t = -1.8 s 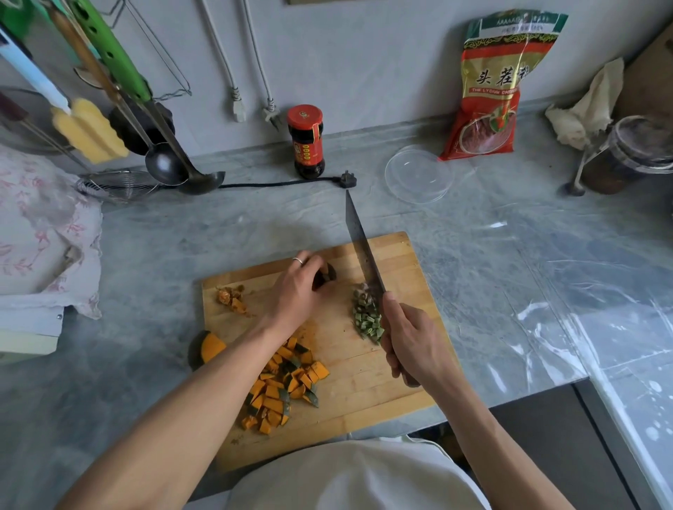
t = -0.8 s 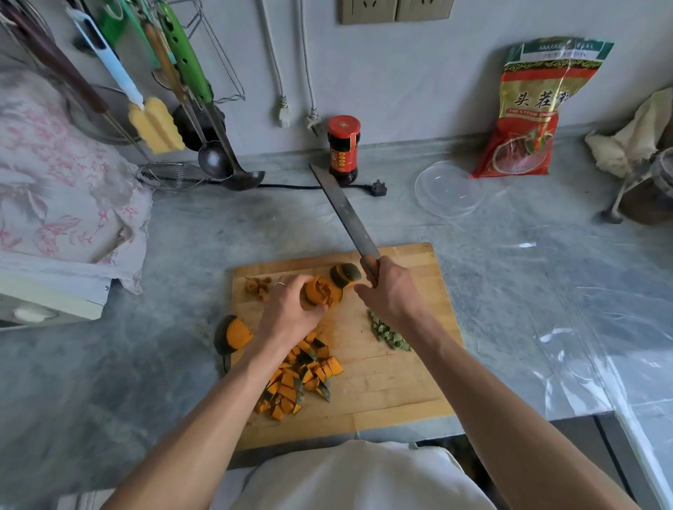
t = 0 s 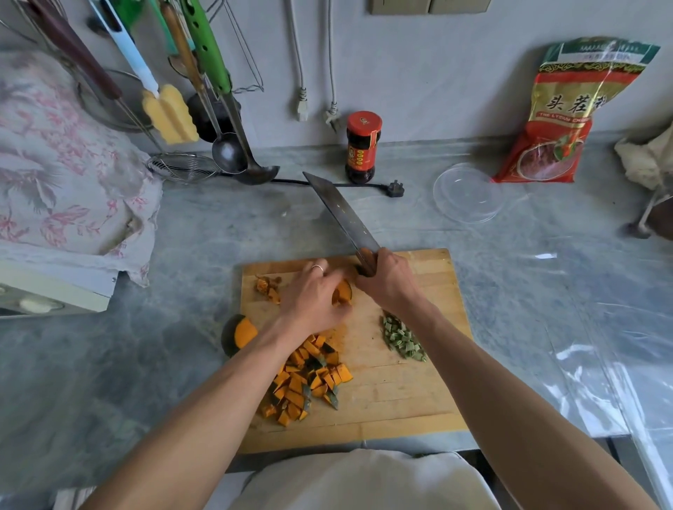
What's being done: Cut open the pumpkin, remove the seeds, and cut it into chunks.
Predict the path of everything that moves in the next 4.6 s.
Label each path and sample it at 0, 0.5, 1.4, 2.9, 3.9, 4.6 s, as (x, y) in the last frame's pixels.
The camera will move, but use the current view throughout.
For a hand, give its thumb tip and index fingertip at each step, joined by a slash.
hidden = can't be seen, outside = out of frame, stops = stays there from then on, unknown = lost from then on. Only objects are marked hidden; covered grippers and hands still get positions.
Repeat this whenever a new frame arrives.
steel cleaver with wooden handle: (346, 219) (343, 221) (339, 232) (338, 233) (337, 233) (334, 239)
bunch of sliced pumpkin pieces: (341, 291) (340, 290) (328, 295) stops
left hand: (348, 300)/(346, 273) (354, 297)/(346, 278) (328, 288)/(314, 271) (325, 281)/(312, 270) (339, 300)/(336, 276) (335, 305)/(326, 276)
right hand: (356, 273)/(372, 268) (358, 282)/(369, 275) (341, 288)/(358, 279) (347, 289)/(357, 283) (346, 289)/(359, 288) (344, 289)/(352, 289)

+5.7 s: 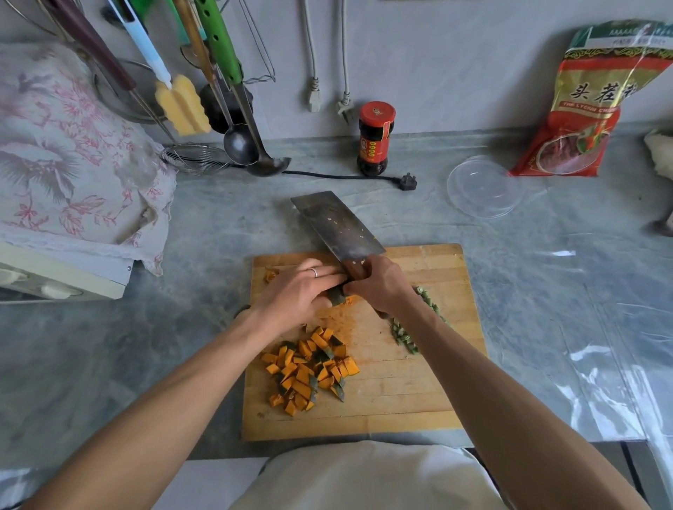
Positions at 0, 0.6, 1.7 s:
steel cleaver with wooden handle: (340, 229) (342, 238) (348, 286)
left hand: (327, 309)/(343, 277) (342, 301)/(362, 275) (338, 307)/(335, 278)
right hand: (345, 286)/(359, 275) (363, 293)/(372, 281) (370, 323)/(373, 347)

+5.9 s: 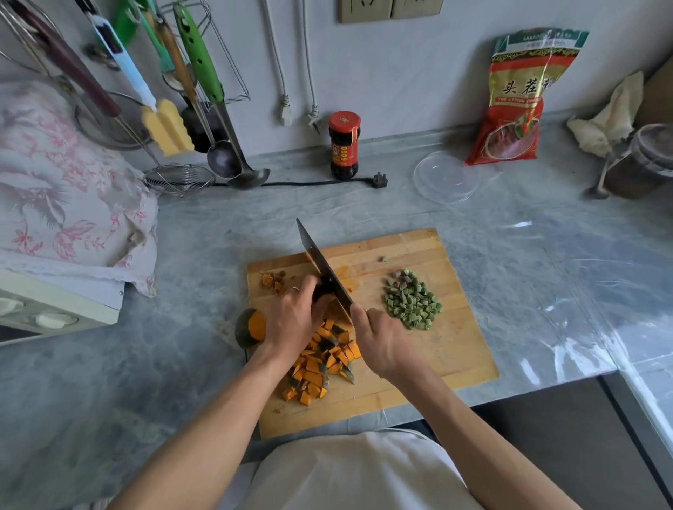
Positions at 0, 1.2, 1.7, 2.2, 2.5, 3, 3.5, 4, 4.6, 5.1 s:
right hand: (359, 299)/(358, 322) (363, 295)/(359, 325) (357, 309)/(378, 348) (347, 308)/(362, 343) (354, 298)/(357, 320) (358, 304)/(367, 331) (355, 304)/(362, 331) (354, 300)/(353, 314) (365, 296)/(369, 334) (361, 300)/(366, 338)

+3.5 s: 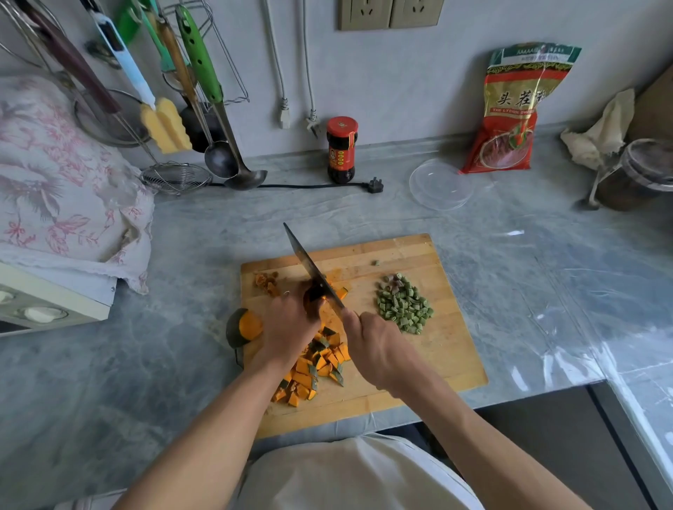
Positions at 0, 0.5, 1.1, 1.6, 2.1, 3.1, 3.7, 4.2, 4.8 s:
steel cleaver with wooden handle: (319, 277) (313, 272) (330, 274) (327, 274) (326, 267) (311, 275) (305, 272) (315, 267) (311, 281)
left hand: (319, 294)/(316, 296) (324, 295)/(317, 299) (322, 304)/(318, 284) (319, 302)/(316, 286) (320, 297)/(315, 280) (315, 300)/(306, 287) stops
right hand: (345, 305)/(352, 332) (345, 302)/(344, 316) (355, 298)/(359, 336) (352, 302)/(355, 340) (350, 293)/(352, 321) (338, 297)/(348, 336) (329, 293)/(339, 331) (343, 294)/(354, 334) (341, 307)/(353, 345)

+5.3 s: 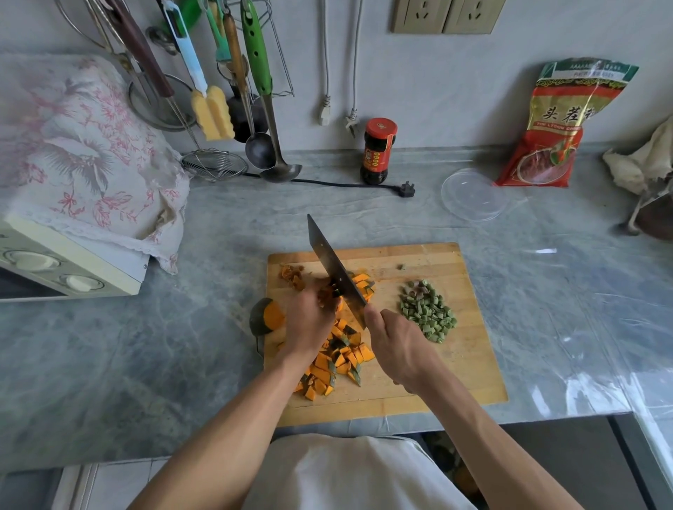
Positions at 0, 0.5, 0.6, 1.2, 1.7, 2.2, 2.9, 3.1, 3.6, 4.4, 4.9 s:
steel cleaver with wooden handle: (340, 273) (337, 271) (338, 270) (340, 276) (336, 272) (351, 272) (359, 296) (350, 311) (347, 318) (390, 274) (361, 296)
bunch of sliced pumpkin pieces: (332, 291) (333, 291) (335, 290) (336, 292) (332, 295) (336, 295) (349, 285) (353, 282) (353, 282) (360, 280) (349, 316)
left hand: (340, 295)/(339, 285) (343, 292)/(341, 285) (341, 292)/(341, 285) (336, 293)/(336, 283) (334, 298)/(334, 282) (320, 298)/(323, 281) (310, 276)/(317, 269) (347, 292)/(348, 266) (332, 270)/(339, 266) (378, 290)/(367, 269) (354, 312)/(354, 304)
right hand: (371, 299)/(374, 330) (360, 294)/(366, 332) (361, 293)/(366, 331) (368, 298)/(369, 329) (358, 296)/(363, 330) (381, 295)/(384, 333) (376, 330)/(405, 338) (370, 345)/(397, 345) (370, 348)/(398, 351) (409, 309)/(404, 340) (390, 327)/(400, 359)

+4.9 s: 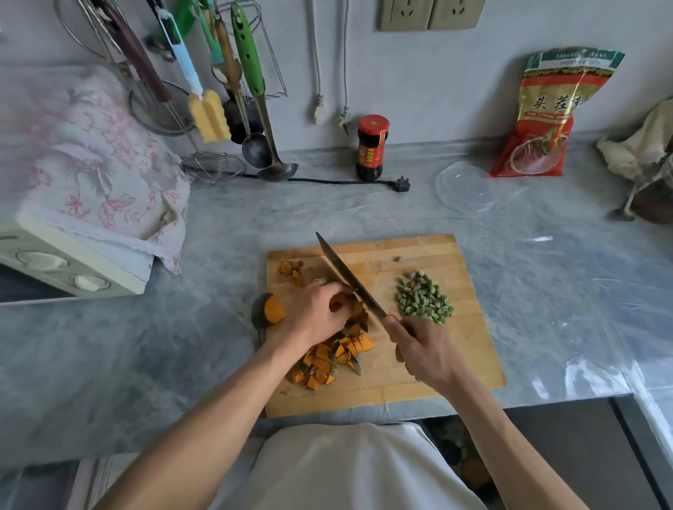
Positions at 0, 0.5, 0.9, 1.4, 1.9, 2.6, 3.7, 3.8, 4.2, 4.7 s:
steel cleaver with wooden handle: (357, 286) (368, 295) (353, 274) (360, 266) (385, 261) (383, 262) (384, 265) (384, 265) (381, 263) (376, 261)
green-skinned pumpkin wedge: (268, 310) (268, 310) (268, 306) (299, 278) (346, 266) (353, 272) (342, 271) (344, 269) (350, 272) (354, 274)
left hand: (352, 302)/(352, 295) (362, 310)/(358, 302) (281, 303)/(263, 293) (304, 284)/(294, 259) (341, 261)/(343, 244) (336, 270)/(353, 255) (340, 285)/(342, 258) (342, 281)/(343, 253) (356, 276)/(349, 252) (352, 256)/(344, 268)
right hand: (386, 315)/(397, 346) (399, 326)/(404, 356) (378, 303)/(378, 336) (384, 299)/(382, 330) (405, 293)/(399, 324) (403, 293)/(399, 324) (403, 296)/(396, 326) (403, 296)/(396, 326) (405, 292)/(397, 325) (399, 284)/(398, 321)

